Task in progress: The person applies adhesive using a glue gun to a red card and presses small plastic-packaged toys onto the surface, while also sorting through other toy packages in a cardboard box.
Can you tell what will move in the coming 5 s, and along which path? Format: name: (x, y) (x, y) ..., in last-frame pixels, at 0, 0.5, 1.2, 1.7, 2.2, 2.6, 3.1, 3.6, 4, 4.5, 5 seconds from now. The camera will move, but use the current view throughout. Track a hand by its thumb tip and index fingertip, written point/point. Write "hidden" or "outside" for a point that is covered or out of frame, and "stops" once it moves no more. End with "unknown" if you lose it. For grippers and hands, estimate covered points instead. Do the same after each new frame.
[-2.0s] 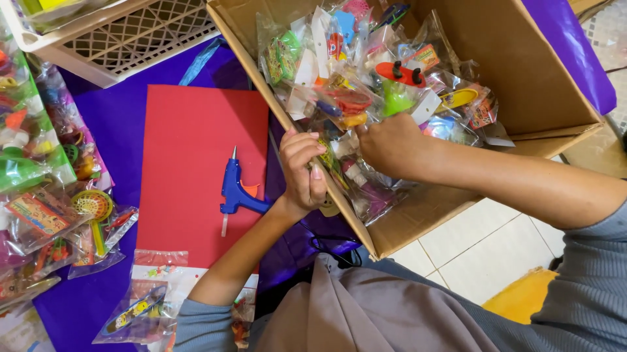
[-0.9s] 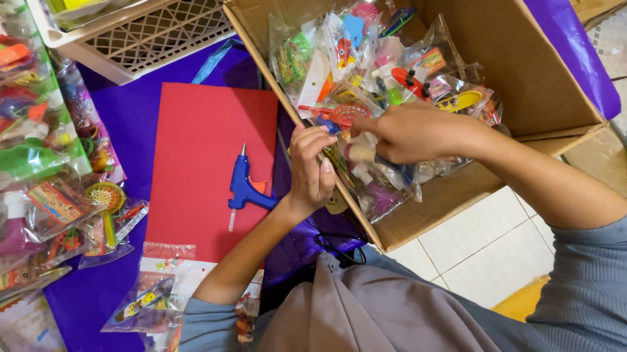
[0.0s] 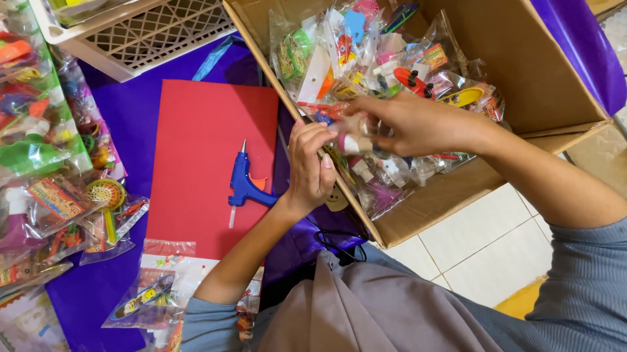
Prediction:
clear packet with blue toy bottle with white and pink cap: (366, 148) (374, 146) (368, 202) (242, 244) (211, 271) (192, 292) (177, 301) (173, 315) (184, 300) (186, 304) (186, 314)
left hand: (324, 160)/(332, 135) (324, 159)/(326, 135) (273, 193)/(264, 170) (273, 273)/(235, 237) (235, 299)/(210, 273) (172, 332)/(163, 303) (145, 345)/(148, 320) (129, 351)/(147, 323) (181, 314)/(157, 309) (189, 326)/(177, 316) (213, 285)/(204, 276)
right hand: (377, 143)/(348, 120) (379, 133)/(344, 119) (384, 199)/(381, 143) (258, 257)/(245, 219) (215, 255)/(215, 248) (216, 257)/(222, 248) (203, 244)/(202, 240) (201, 271)/(183, 272) (209, 275)/(194, 264) (210, 278)/(189, 273) (211, 273)/(177, 269)

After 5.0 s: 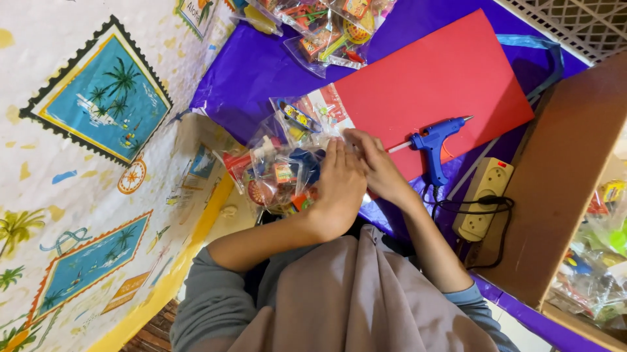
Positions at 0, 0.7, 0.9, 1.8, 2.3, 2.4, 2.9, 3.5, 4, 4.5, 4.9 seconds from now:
blue hot glue gun: (435, 137) (435, 133) (435, 133) (426, 127) (387, 141) (384, 141) (376, 140) (371, 142) (373, 139) (395, 139) (401, 143)
clear packet with blue toy bottle with white and pink cap: (310, 160) (307, 160) (308, 157) (306, 157) (298, 160) (298, 160) (300, 158) (302, 159) (301, 160) (300, 158) (302, 147)
left hand: (357, 169)/(354, 156) (350, 169)/(346, 145) (347, 166)/(346, 145) (343, 159)/(345, 139) (333, 164)/(335, 153) (336, 165)/(340, 148) (334, 164)/(335, 151) (339, 164)/(334, 151) (338, 164)/(333, 150) (340, 159)/(339, 144) (336, 154)/(340, 141)
right hand: (355, 159)/(343, 128) (430, 157)/(443, 135) (422, 164)/(445, 138) (398, 146)/(420, 123) (368, 149)/(385, 157) (369, 151)/(388, 161) (365, 149)/(377, 150) (364, 157)/(375, 152) (366, 154)/(378, 150) (377, 155)/(396, 158) (380, 155)/(401, 165)

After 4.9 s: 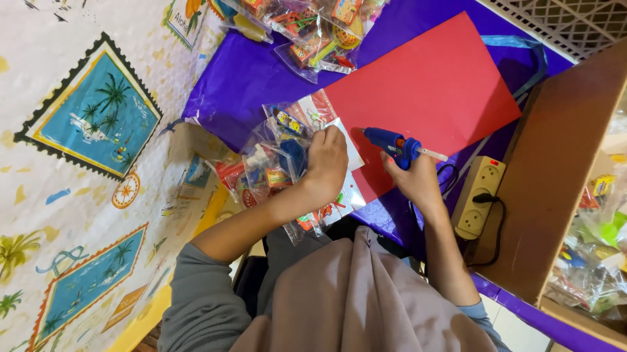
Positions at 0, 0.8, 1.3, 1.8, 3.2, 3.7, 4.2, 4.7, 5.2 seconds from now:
blue hot glue gun: (394, 146) (394, 142) (392, 144) (390, 145) (401, 164) (405, 164) (380, 157) (373, 152) (373, 154)
clear packet with blue toy bottle with white and pink cap: (296, 153) (294, 148) (296, 150) (296, 151) (303, 146) (296, 128) (306, 120) stops
left hand: (330, 158)/(334, 145) (331, 155)/(343, 141) (334, 157)/(343, 143) (345, 161)/(342, 144) (339, 165)/(339, 151) (348, 151)/(339, 146) (349, 126)/(337, 133) stops
right hand: (374, 159)/(395, 167) (377, 153)/(386, 159) (379, 165)/(385, 171) (378, 156)/(383, 160) (385, 176)/(392, 176) (391, 176)/(395, 177) (370, 169)/(383, 174) (366, 166)/(376, 170) (368, 170)/(378, 170)

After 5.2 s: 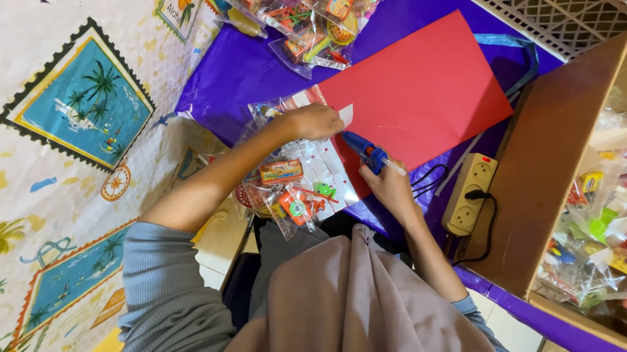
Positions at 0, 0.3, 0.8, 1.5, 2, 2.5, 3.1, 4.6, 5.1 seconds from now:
blue hot glue gun: (365, 152) (365, 153) (366, 146) (427, 142) (416, 155) (391, 164) (367, 157) (373, 164) (393, 169)
clear packet with blue toy bottle with white and pink cap: (301, 121) (301, 123) (301, 124) (291, 140) (290, 139) (288, 123) (287, 124) (287, 131) (294, 146)
left hand: (342, 126)/(333, 134) (342, 127)/(333, 136) (340, 131)/(328, 138) (339, 154)/(335, 130) (336, 148)/(333, 131) (339, 137)/(329, 139) (337, 126)/(335, 127) (339, 143)/(332, 136) (336, 147)/(333, 135)
right hand: (360, 167)/(370, 168) (360, 170)/(370, 167) (360, 163)/(377, 172) (402, 180)/(407, 158) (390, 165)/(394, 167) (376, 171)/(388, 183) (355, 168)/(370, 164) (369, 181)/(379, 173) (379, 183)/(390, 182)

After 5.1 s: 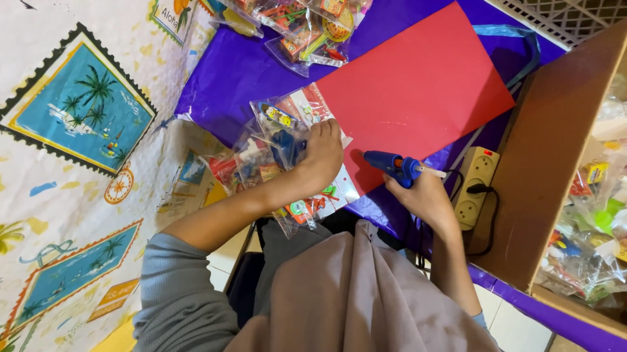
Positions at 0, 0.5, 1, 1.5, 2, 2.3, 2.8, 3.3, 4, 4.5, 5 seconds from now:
blue hot glue gun: (394, 166) (395, 165) (396, 165) (385, 169) (370, 160) (371, 160) (372, 162) (383, 172) (400, 173) stops
clear packet with blue toy bottle with white and pink cap: (294, 146) (293, 146) (292, 148) (288, 139) (288, 135) (288, 134) (288, 136) (289, 145) (291, 147) stops
left hand: (336, 146)/(333, 133) (335, 147)/(331, 135) (340, 144)/(341, 132) (334, 141)/(336, 137) (333, 138)/(335, 136) (333, 140)/(334, 138) (334, 140)/(335, 138) (340, 146)/(341, 146) (335, 159)/(342, 139) (333, 169)/(351, 136) (337, 168)/(347, 142)
right hand: (379, 181)/(391, 179) (379, 180)/(392, 178) (380, 179)/(393, 180) (376, 183)/(388, 179) (360, 173)/(371, 166) (362, 175)/(374, 169) (364, 179)/(376, 173) (376, 189)/(384, 176) (386, 189)/(400, 186) (385, 188)/(399, 183) (386, 185)/(398, 178)

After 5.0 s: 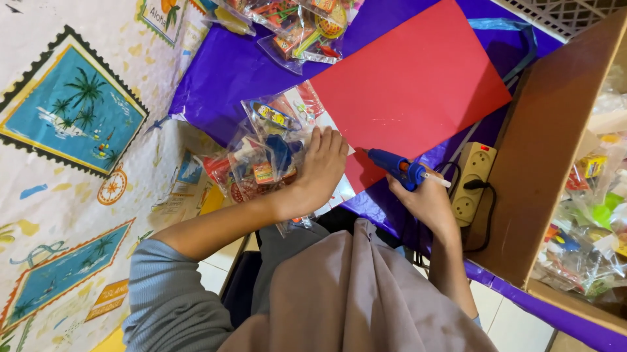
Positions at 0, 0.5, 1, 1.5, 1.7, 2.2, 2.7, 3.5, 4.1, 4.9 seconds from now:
blue hot glue gun: (398, 167) (384, 171) (372, 163) (371, 164) (370, 166) (398, 172) (396, 142) (392, 144) (394, 181) (370, 173)
clear packet with blue toy bottle with white and pink cap: (289, 150) (286, 142) (286, 138) (285, 136) (285, 136) (284, 144) (285, 147) stops
left hand: (334, 166)/(343, 139) (332, 144)/(337, 140) (331, 147)/(338, 143) (330, 145)/(337, 144) (331, 147)/(337, 145) (327, 150)/(337, 143) (329, 153)/(338, 147) (333, 158)/(343, 147) (337, 157)/(337, 155) (336, 152)/(337, 149)
right hand: (383, 183)/(395, 175) (372, 182)/(383, 175) (362, 174)/(374, 172) (363, 179)/(374, 173) (363, 180)/(374, 174) (382, 186)/(393, 181) (372, 138)/(377, 146) (373, 146)/(379, 155) (383, 194)/(388, 191) (364, 185)/(373, 182)

